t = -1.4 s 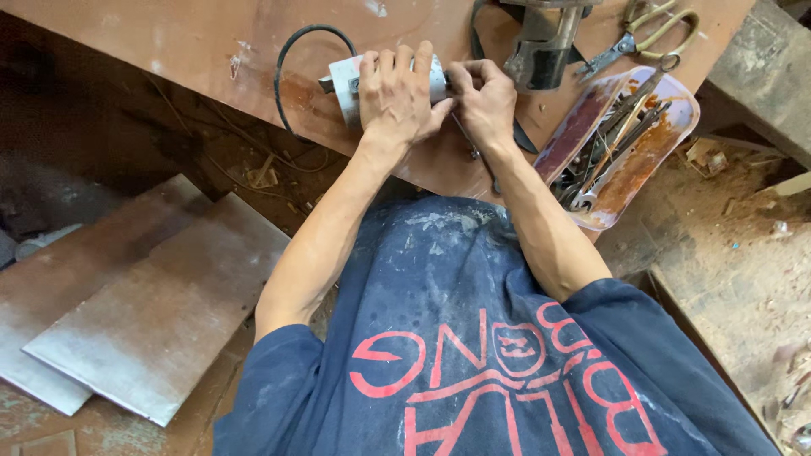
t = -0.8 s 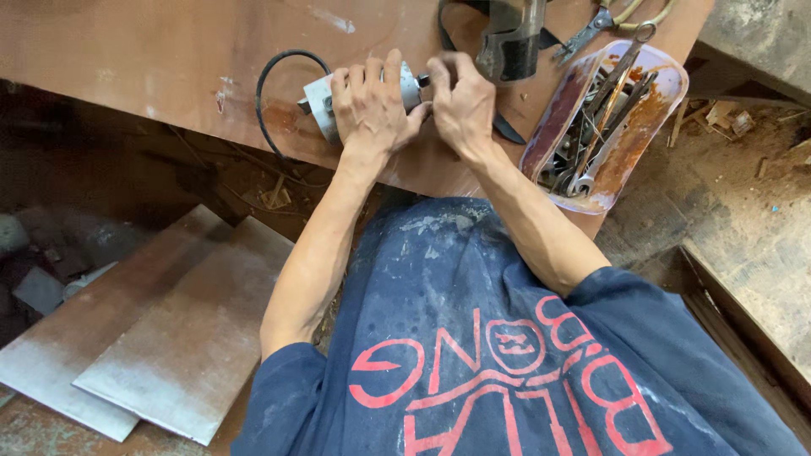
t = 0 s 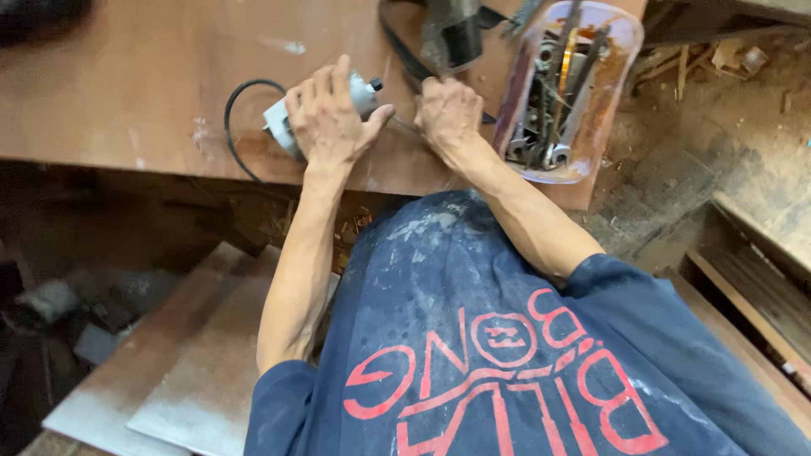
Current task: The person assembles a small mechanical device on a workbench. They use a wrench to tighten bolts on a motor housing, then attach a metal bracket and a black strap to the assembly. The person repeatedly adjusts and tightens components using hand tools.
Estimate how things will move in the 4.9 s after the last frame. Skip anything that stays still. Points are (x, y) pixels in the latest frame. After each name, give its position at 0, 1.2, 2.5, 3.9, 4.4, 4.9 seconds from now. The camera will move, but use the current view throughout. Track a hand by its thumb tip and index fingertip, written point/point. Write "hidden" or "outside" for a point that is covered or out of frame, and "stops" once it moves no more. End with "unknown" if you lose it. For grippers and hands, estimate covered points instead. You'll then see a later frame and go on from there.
silver trim router motor: (319, 114) (269, 106) stops
bunch of wrenches: (560, 91) (482, 70) (591, 142) (576, 136) (578, 133) (577, 140)
left hand: (387, 107)/(341, 57) (439, 129)/(439, 116) (461, 88)/(471, 76) (484, 92)/(475, 97) (475, 97)/(467, 101) (492, 134)/(495, 108)
right hand: (418, 99)/(430, 97) (474, 106)/(523, 38) (585, 126)/(603, 97) (564, 126)/(590, 75) (566, 128)/(595, 72) (563, 138)/(593, 87)

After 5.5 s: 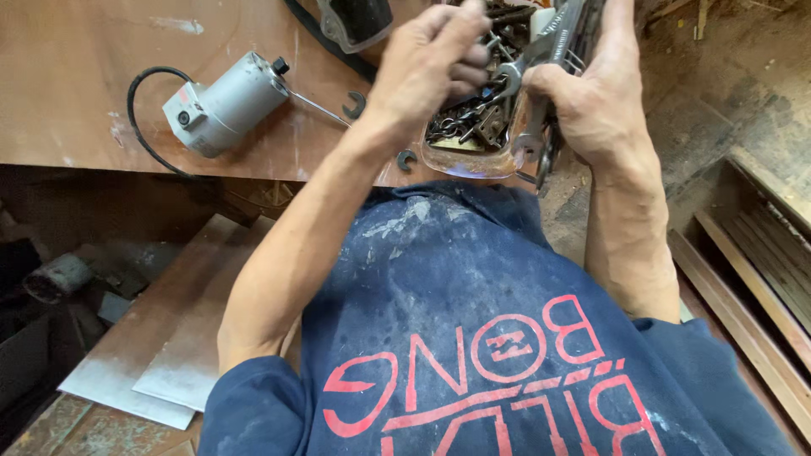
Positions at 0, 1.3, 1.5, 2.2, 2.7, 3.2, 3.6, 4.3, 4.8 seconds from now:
bunch of wrenches: (547, 79) (388, 94) (386, 102) (390, 107) (389, 101) (390, 94) (385, 87) stops
left hand: (473, 9)/(485, 34) (392, 49)/(414, 62) (396, 71)/(412, 85) (404, 80)/(416, 88) (401, 81)/(414, 88) (405, 77)/(418, 86) (401, 75)/(416, 86) (403, 80)/(418, 94) (405, 82)/(420, 95)
right hand: (531, 72)/outside (489, 129)/(463, 58) (496, 68)/(481, 26) unknown

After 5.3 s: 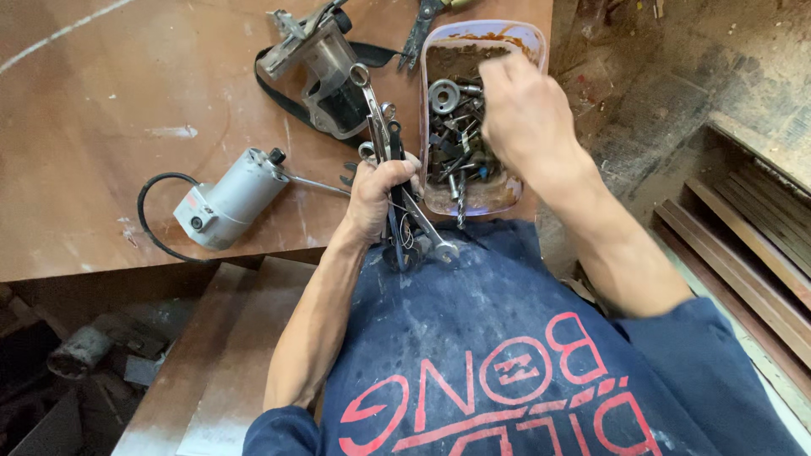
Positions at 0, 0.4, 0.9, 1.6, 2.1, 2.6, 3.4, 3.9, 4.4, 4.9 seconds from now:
round metal disc: (444, 96) (451, 130) (440, 93) (440, 93) (440, 93) (440, 93) hidden hidden hidden hidden
right hand: (494, 102)/(487, 77) (485, 178)/(477, 161) (533, 100)/(529, 91) (547, 82)/(542, 87) (449, 159)/(450, 111) unknown

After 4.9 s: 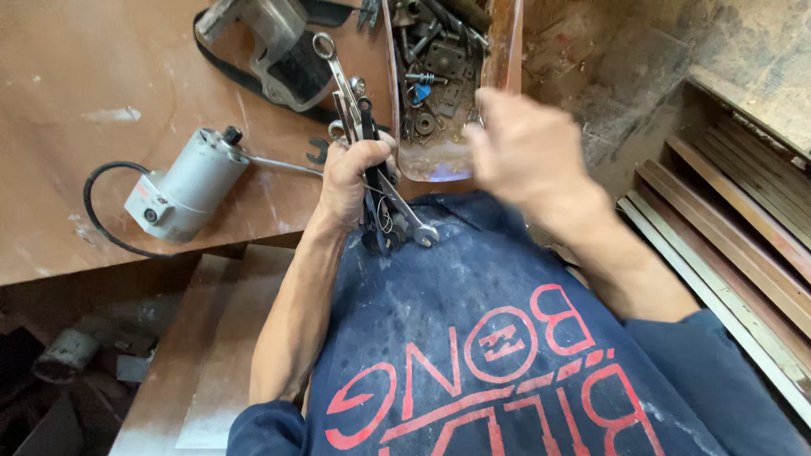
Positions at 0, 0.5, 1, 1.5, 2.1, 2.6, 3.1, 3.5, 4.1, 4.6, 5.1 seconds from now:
bunch of wrenches: (362, 146) (361, 142) (360, 150) (361, 149) (362, 151) (359, 148) (371, 148) (378, 152) (483, 71) (460, 65) (460, 65)
straight steel router bit: hidden hidden hidden (449, 100) (466, 100) (487, 101) (469, 68) (454, 40) (561, 10) (491, 73) (287, 114)
left hand: (380, 144)/(392, 149) (377, 143)/(389, 142) (380, 145)/(392, 145) (382, 147)/(395, 149) (383, 150)/(395, 150) (379, 150)/(389, 148) (394, 140)/(402, 152) (405, 131)/(411, 152) (505, 39)/(477, 53) (379, 115)/(365, 97) (291, 141)/(224, 112)
right hand: (475, 126)/(484, 88) (473, 174)/(476, 165) (461, 156)/(460, 124) (454, 144)/(458, 115) (449, 145)/(426, 96) (505, 104)/(504, 93) (453, 79)/(466, 66) (466, 53)/(472, 47) (555, 31)/(568, 26) (498, 67)/(497, 66) (298, 107)/(291, 104)

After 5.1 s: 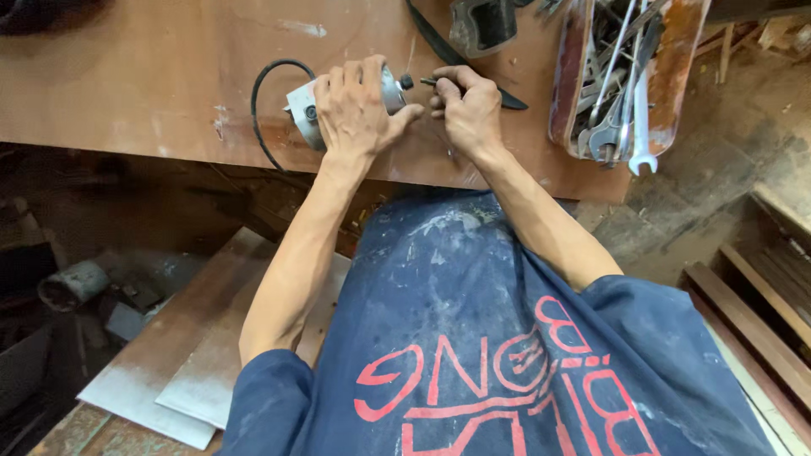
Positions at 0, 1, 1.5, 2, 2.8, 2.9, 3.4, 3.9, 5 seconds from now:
silver trim router motor: (345, 104) (345, 115) (344, 124) (336, 104) (357, 112) (357, 111) (357, 111) (358, 108) (341, 106)
slim silver wrench: (449, 151) (449, 151) (431, 138) (399, 45) (364, 24) (365, 23) (363, 20) (365, 20) (353, 22)
straight steel router bit: (428, 81) (417, 86) (415, 89) (414, 78) (412, 61) (410, 66) (411, 62) (412, 59) hidden
left hand: (419, 107)/(378, 60) (416, 121)/(382, 64) (419, 119)/(383, 64) (402, 58)/(395, 57) (380, 40)/(376, 50) (382, 41)/(370, 41) (383, 39)/(371, 36) (383, 38)/(370, 36) (401, 84)/(377, 35)
right hand: (441, 78)/(433, 74) (430, 80)/(429, 60) (441, 148)/(439, 135) (433, 71)/(434, 40) (420, 70)/(410, 42) (416, 78)/(400, 52) (405, 70)/(396, 50) (394, 59)/(414, 29) (403, 66)/(407, 58)

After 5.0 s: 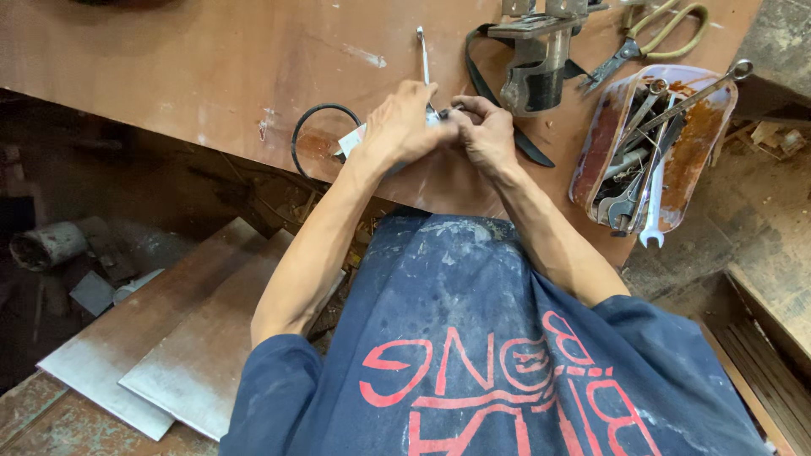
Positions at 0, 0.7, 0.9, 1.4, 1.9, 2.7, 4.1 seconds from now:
black open-end wrench: hidden hidden hidden hidden hidden (468, 194) (362, 100)
left hand: (444, 125)/(432, 76) (436, 148)/(429, 84) (438, 147)/(430, 84) (435, 145)/(430, 87) (433, 143)/(430, 89) (429, 151)/(412, 75) (417, 127)/(414, 110)
right hand: (450, 110)/(452, 102) (441, 104)/(452, 91) (442, 103)/(445, 106) (442, 102)/(443, 101) (436, 103)/(446, 100) (491, 176)/(492, 162) (371, 7)/outside

